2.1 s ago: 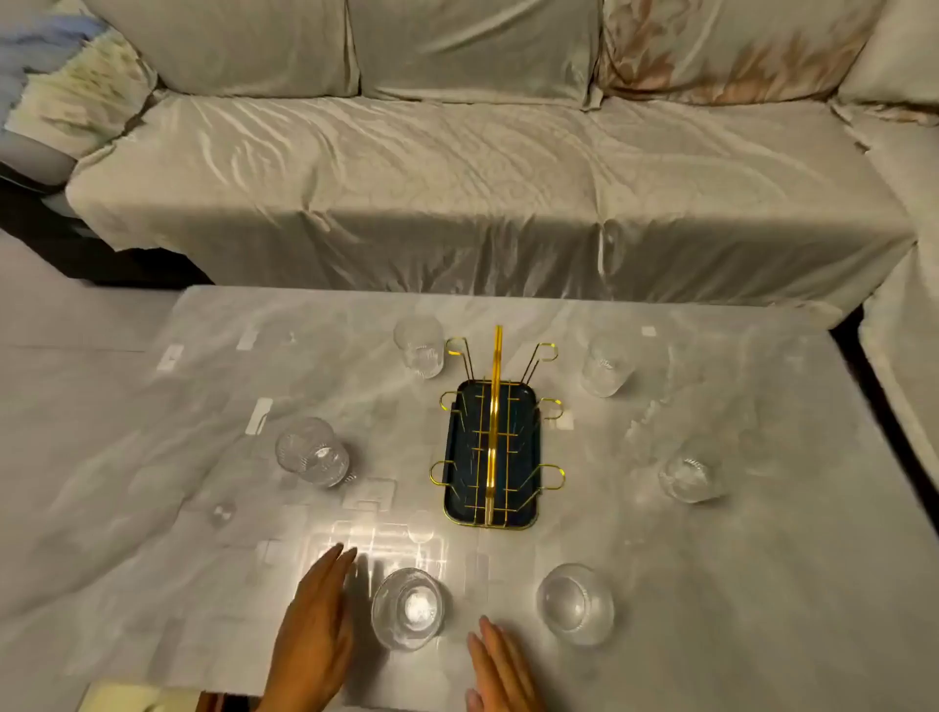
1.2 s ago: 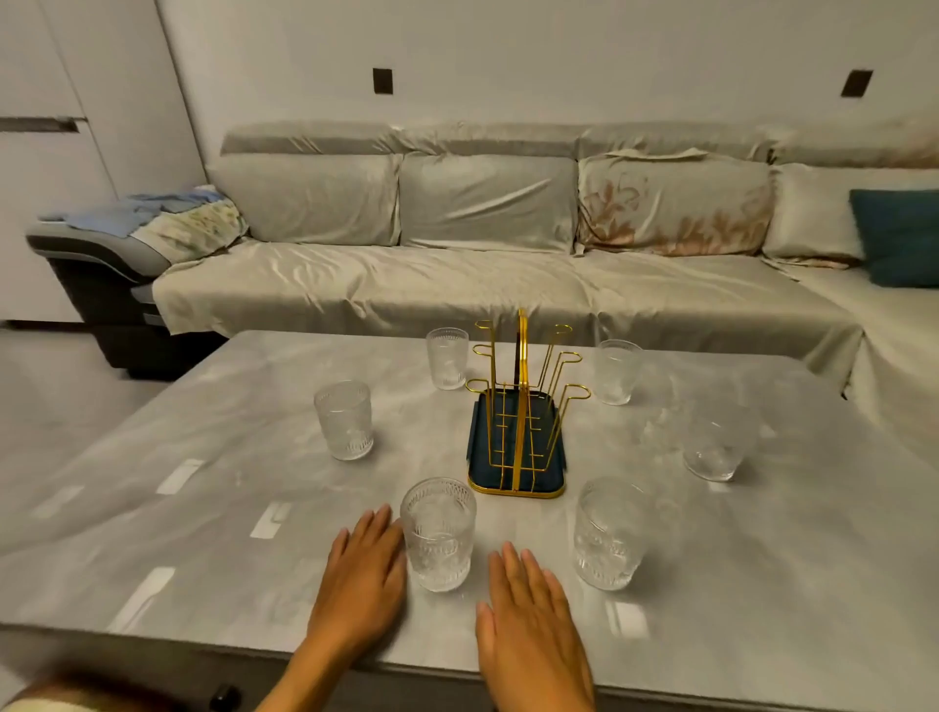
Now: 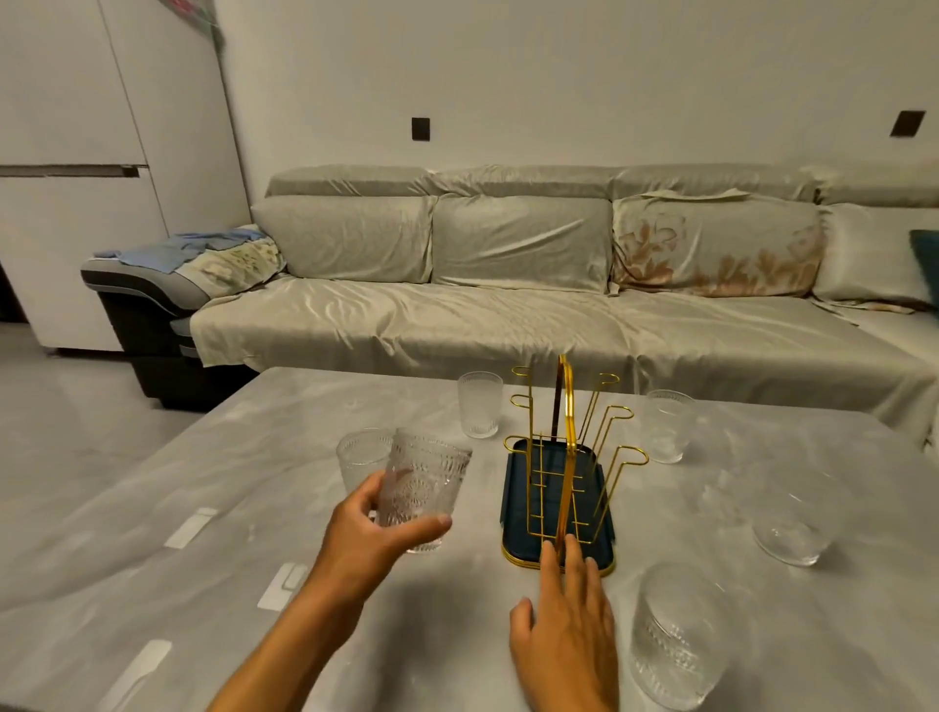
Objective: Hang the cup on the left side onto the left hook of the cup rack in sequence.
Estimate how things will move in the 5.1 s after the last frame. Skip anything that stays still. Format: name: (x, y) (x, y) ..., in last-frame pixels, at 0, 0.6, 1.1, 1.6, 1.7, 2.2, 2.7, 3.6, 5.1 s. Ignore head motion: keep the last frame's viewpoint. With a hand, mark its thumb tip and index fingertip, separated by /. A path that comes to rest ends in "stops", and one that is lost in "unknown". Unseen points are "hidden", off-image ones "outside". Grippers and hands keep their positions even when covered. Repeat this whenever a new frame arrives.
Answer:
clear ribbed glass cup: (421, 489) (490, 413) (507, 475) stops
clear ribbed glass cup: (362, 458) (362, 458) (362, 458) (362, 458) (362, 458) (369, 466) (381, 400) (515, 399) (513, 414)
left hand: (456, 526)/(421, 463) (513, 405)/(496, 348) (534, 472)/(523, 409) (506, 463)/(491, 397) (415, 432)/(389, 394) (405, 498)/(349, 457) (402, 423)/(359, 397) (537, 403)/(516, 359) (486, 417)/(465, 414)
right hand: (523, 588)/(557, 529) (524, 588)/(557, 529) (521, 592)/(553, 530) (522, 593)/(555, 531) (523, 593)/(557, 532) (520, 589)/(556, 531) (518, 590)/(554, 529) (508, 663)/(540, 583) (515, 606)/(547, 547)

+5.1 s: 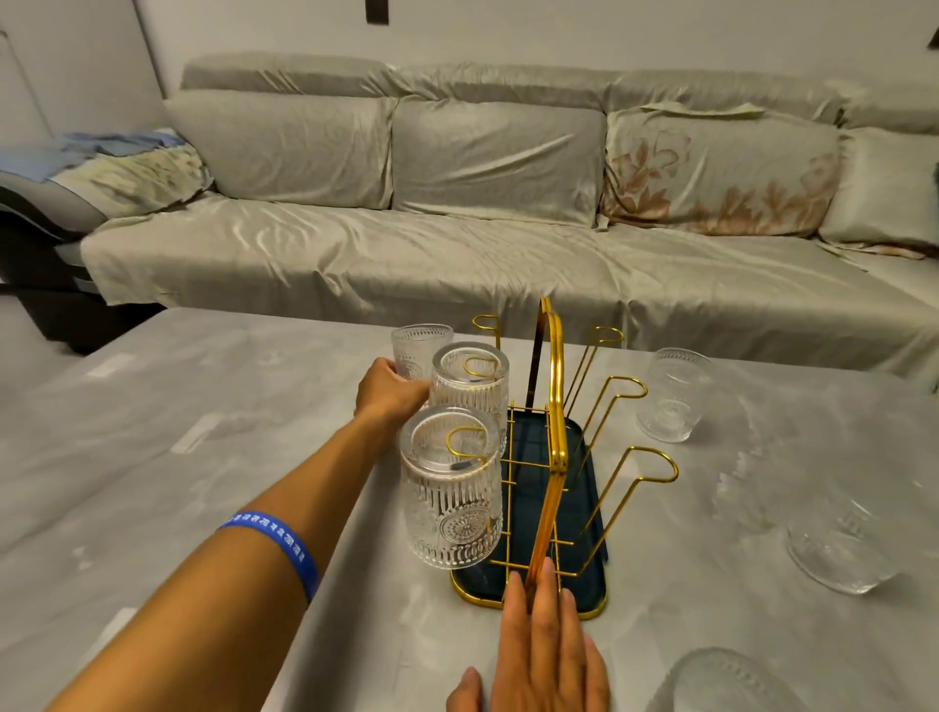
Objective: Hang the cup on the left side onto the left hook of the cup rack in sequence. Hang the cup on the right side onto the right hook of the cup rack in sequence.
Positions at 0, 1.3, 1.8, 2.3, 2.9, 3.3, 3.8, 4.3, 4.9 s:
clear ribbed glass cup: (421, 355) (477, 303) (481, 327) stops
clear ribbed glass cup: (726, 687) (726, 687) (726, 687) (726, 687) (726, 687) (706, 707) (800, 545) (754, 392) (636, 502)
left hand: (437, 382)/(410, 376) (505, 306)/(476, 249) (506, 347)/(485, 299) (476, 283)/(436, 264) (458, 654)/(441, 559) (459, 671)/(436, 566) (459, 708)/(436, 579) stops

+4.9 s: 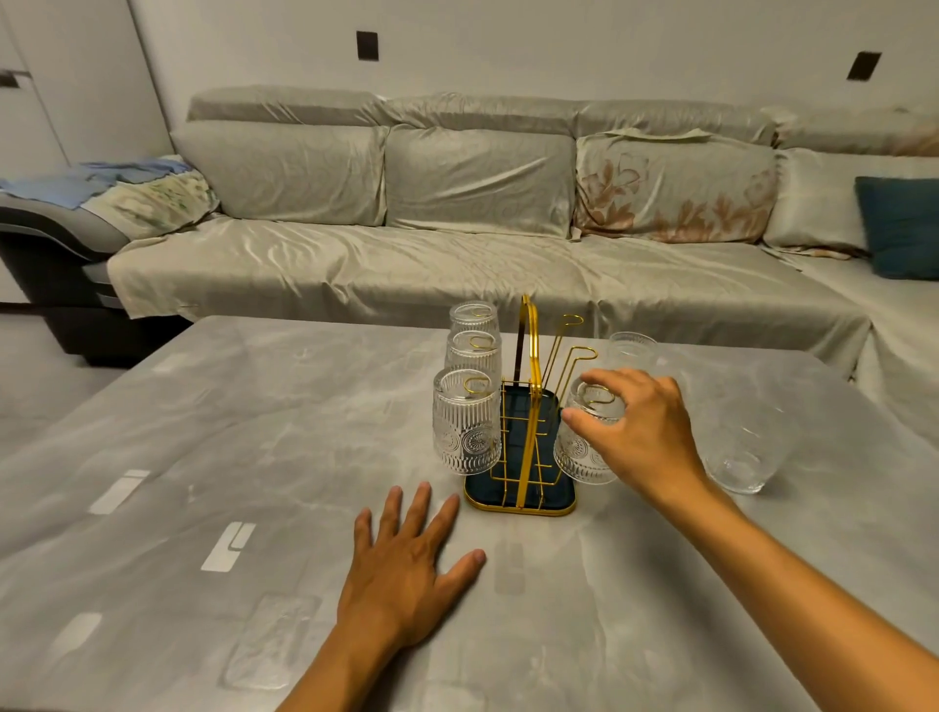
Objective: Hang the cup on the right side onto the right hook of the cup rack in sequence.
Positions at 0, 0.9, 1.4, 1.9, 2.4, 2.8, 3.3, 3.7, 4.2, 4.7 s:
clear ribbed glass cup: (750, 452) (745, 444) (730, 320) (608, 328) (583, 362) (580, 370) (588, 366) stops
clear ribbed glass cup: (631, 352) (631, 352) (631, 352) (631, 352) (631, 352) (631, 352) (631, 352) (632, 359) (650, 376) (660, 242)
left hand: (477, 551)/(456, 486) (480, 551)/(459, 488) (480, 550)/(458, 485) (480, 548)/(457, 484) (479, 548)/(457, 484) (478, 546)/(457, 483) (473, 537)/(438, 475) stops
right hand: (567, 408)/(584, 374) (702, 456)/(762, 446) (725, 306)/(779, 289) (582, 308)/(614, 281) (562, 359)/(584, 324) (560, 363)/(581, 337) (631, 396)/(674, 380) (603, 384)/(640, 366) (617, 390)/(643, 383) (650, 223)/(711, 206)

